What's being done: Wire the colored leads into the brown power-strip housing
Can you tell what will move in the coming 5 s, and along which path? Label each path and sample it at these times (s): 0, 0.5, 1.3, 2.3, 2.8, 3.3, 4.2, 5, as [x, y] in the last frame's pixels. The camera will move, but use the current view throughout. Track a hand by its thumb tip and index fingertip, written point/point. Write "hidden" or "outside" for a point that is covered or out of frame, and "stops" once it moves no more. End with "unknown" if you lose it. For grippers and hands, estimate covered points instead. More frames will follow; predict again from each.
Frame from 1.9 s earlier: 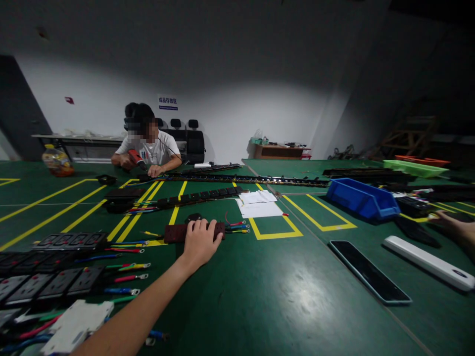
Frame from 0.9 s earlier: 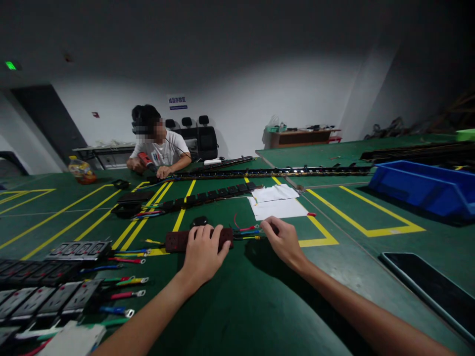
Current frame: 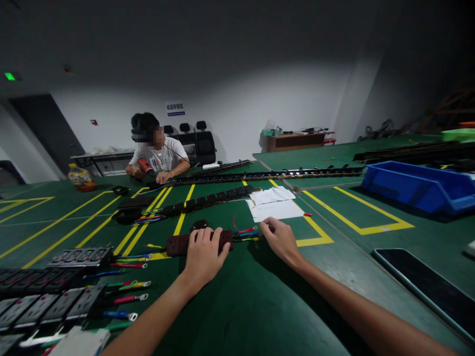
right hand: [262, 223]/[261, 230] [262, 223]/[261, 231] [262, 223]/[261, 231] [262, 224]/[261, 233] [261, 225]/[262, 233] [261, 225]/[262, 234] [258, 235]/[259, 234] [262, 232]/[260, 235]

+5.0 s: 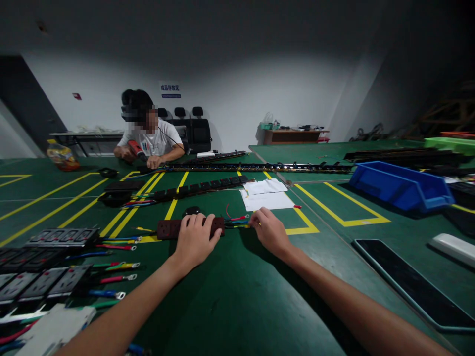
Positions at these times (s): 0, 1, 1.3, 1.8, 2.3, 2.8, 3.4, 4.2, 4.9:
right hand: [253, 221]/[251, 223] [249, 218]/[258, 230] [249, 218]/[257, 231] [249, 218]/[257, 231] [250, 219]/[257, 231] [252, 217]/[256, 225] [253, 216]/[257, 221] [253, 217]/[256, 221] [256, 221]/[253, 221]

